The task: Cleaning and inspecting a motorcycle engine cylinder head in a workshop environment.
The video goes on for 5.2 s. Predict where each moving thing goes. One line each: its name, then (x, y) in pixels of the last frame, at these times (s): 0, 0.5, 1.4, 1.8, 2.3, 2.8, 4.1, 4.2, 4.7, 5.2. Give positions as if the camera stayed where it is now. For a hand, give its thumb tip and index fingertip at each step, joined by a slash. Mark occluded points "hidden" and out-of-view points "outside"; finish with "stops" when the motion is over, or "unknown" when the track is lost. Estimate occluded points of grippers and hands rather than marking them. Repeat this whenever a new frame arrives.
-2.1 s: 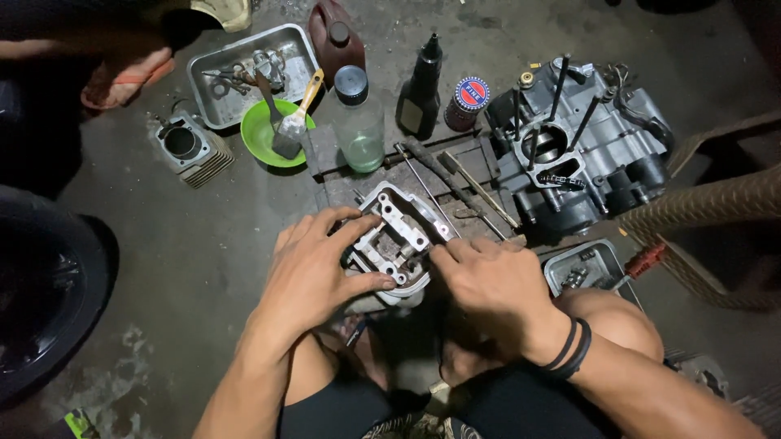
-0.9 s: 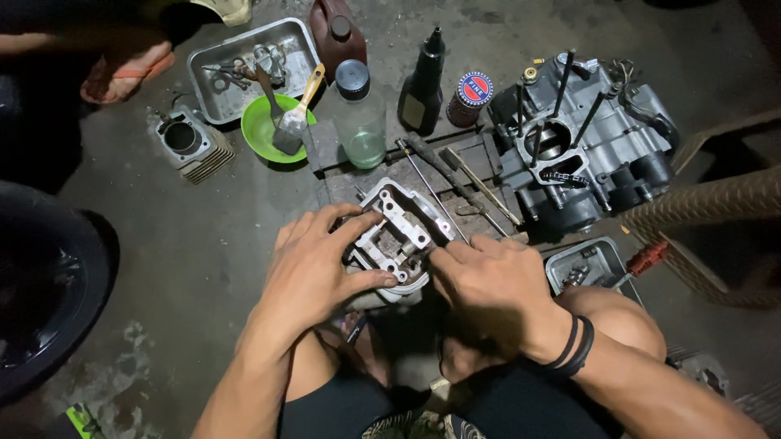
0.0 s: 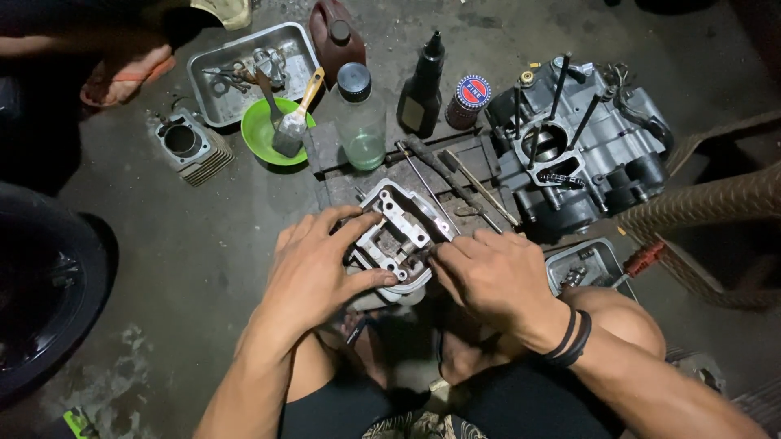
small metal rocker arm: hidden (422, 258) (425, 254) (422, 261) (423, 254) (425, 255) (419, 269) (424, 263) (415, 276) (427, 284)
right hand: (439, 254)/(454, 257) (436, 263)/(449, 267) (441, 254)/(457, 256) (423, 279)/(435, 283) (437, 256)/(450, 256) (438, 258)/(454, 272) (431, 284)/(444, 284) (440, 261)/(453, 261) (424, 287)/(443, 295) (425, 289)/(423, 288)

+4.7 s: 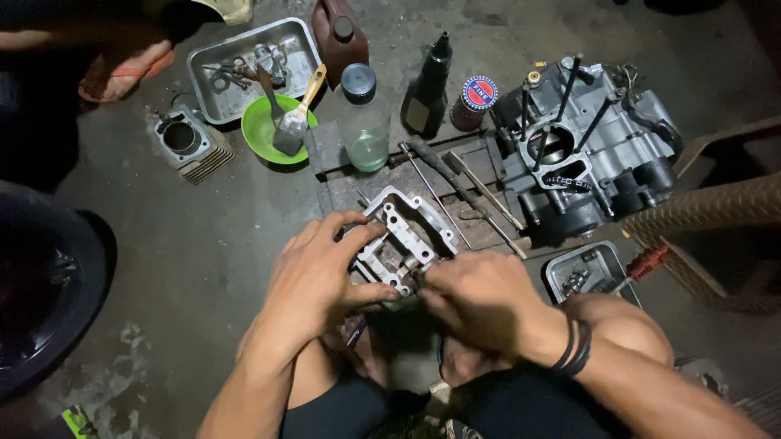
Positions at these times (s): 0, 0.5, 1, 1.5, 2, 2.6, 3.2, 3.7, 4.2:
aluminium cylinder head: (397, 246) (399, 244) (401, 244) (408, 243) (410, 244) (410, 244) (410, 249) (427, 261) (427, 261)
small metal rocker arm: (420, 277) (432, 285) (462, 265) (493, 214) (481, 227) (466, 242) (507, 222) (498, 208) (509, 170)
left hand: (393, 298)/(378, 227) (395, 296)/(377, 226) (394, 293)/(377, 226) (394, 291)/(377, 224) (397, 288)/(379, 224) (396, 288)/(380, 224) (395, 291)/(375, 202) (335, 227)/(339, 212) (350, 212)/(328, 232)
right hand: (429, 288)/(449, 296) (430, 290)/(428, 289) (465, 275)/(467, 272) (501, 214)/(522, 223) (496, 222)/(509, 233) (476, 250)/(477, 245) (517, 227)/(503, 233) (514, 213)/(501, 207) (521, 183)/(520, 170)

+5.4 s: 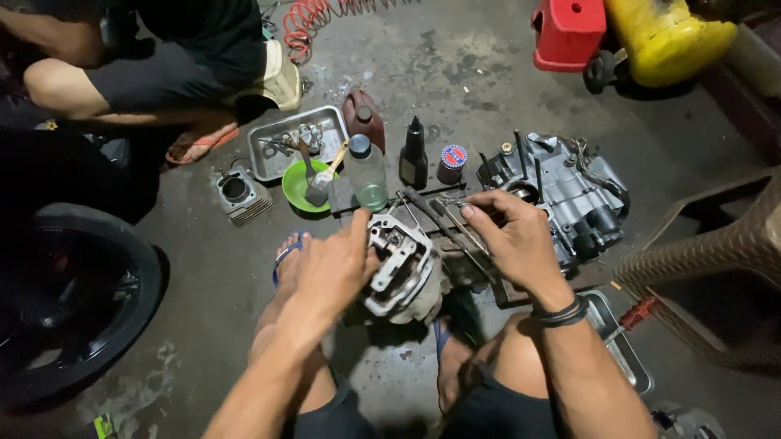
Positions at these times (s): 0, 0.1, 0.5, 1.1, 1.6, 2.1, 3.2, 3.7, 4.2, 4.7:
aluminium cylinder head: (393, 266) (384, 268) (374, 269) (368, 276) stops
small metal rocker arm: (459, 202) (455, 212) (434, 234) (403, 264) (403, 270) stops
left hand: (366, 257)/(361, 224) (362, 262)/(360, 234) (377, 281)/(368, 247) (377, 300)/(376, 249) (377, 301)/(379, 248) (378, 304)/(378, 250) (377, 308)/(378, 257) (377, 308)/(378, 256) (377, 309)/(379, 255) (398, 311)/(377, 253)
right hand: (468, 212)/(466, 205) (466, 218)/(464, 213) (435, 239)/(438, 238) (407, 263)/(418, 265) (413, 271)/(424, 277) (410, 279)/(423, 280) (411, 272)/(424, 274) (411, 275)/(423, 277) (412, 279)/(423, 280) (415, 281)/(424, 282)

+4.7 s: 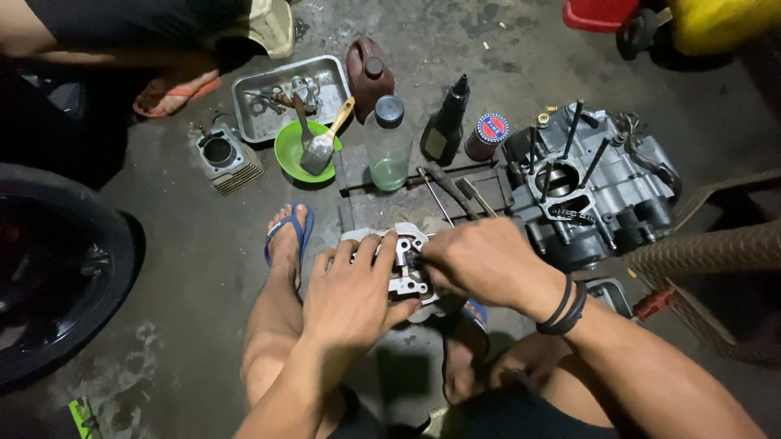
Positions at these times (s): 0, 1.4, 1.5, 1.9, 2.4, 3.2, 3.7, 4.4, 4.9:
small metal rocker arm: (417, 260) (420, 264) (420, 262) (418, 263) (418, 264) (419, 264) (427, 258) (468, 237) (434, 280)
left hand: (413, 300)/(390, 234) (410, 301)/(394, 238) (411, 299)/(394, 239) (411, 299)/(394, 237) (408, 301)/(394, 238) (410, 298)/(391, 235) (409, 302)/(395, 238) (414, 307)/(389, 235) (402, 312)/(390, 245)
right hand: (434, 268)/(443, 268) (436, 279)/(448, 276) (430, 263)/(443, 268) (436, 276)/(445, 274) (433, 275)/(444, 278) (444, 276)/(450, 265) (449, 252)/(443, 257) (482, 242)/(487, 231) (451, 283)/(457, 275)

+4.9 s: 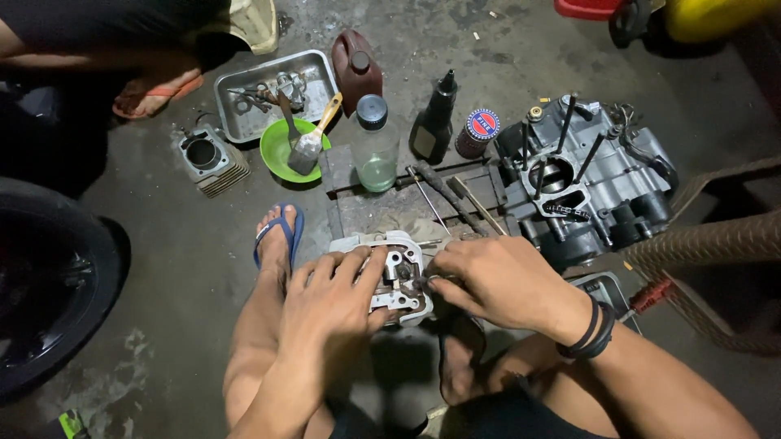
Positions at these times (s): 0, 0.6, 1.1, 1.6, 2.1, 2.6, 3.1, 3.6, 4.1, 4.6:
small metal rocker arm: (423, 282) (414, 294) (412, 293) (415, 293) (417, 291) (409, 282) (413, 278) (410, 270) hidden hidden
left hand: (393, 314)/(378, 246) (374, 334)/(382, 275) (373, 323)/(379, 273) (379, 328)/(382, 271) (385, 331)/(383, 266) (382, 320)/(382, 262) (390, 321)/(382, 265) (389, 322)/(384, 263) (387, 321)/(380, 262) (388, 316)/(381, 257)
right hand: (440, 284)/(447, 276) (426, 301)/(440, 294) (424, 298)/(437, 291) (431, 305)/(444, 293) (434, 303)/(446, 293) (426, 295)/(438, 287) (431, 292)/(438, 278) (421, 279)/(425, 264) (428, 273)/(423, 264) (433, 276)/(423, 265)

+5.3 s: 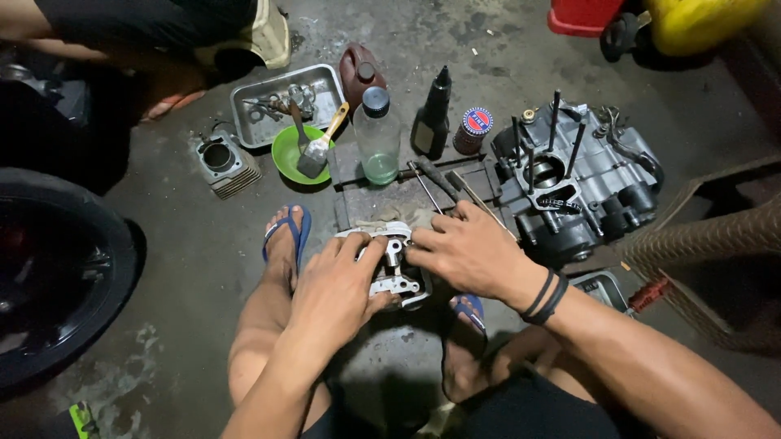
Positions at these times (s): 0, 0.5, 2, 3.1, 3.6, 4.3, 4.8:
small metal rocker arm: hidden hidden (409, 244) (411, 225) (415, 220) (428, 217) (420, 230)
left hand: (383, 296)/(383, 243) (389, 292)/(384, 234) (391, 287)/(386, 226) (392, 288)/(385, 227) (618, 299)/(619, 304) outside/(559, 371) (408, 294)/(384, 220)
right hand: (420, 251)/(417, 253) (424, 235)/(416, 240) (418, 237)/(428, 238) (422, 218)/(428, 222) (420, 227)/(437, 227) (432, 225)/(440, 218) (427, 237)/(443, 234)

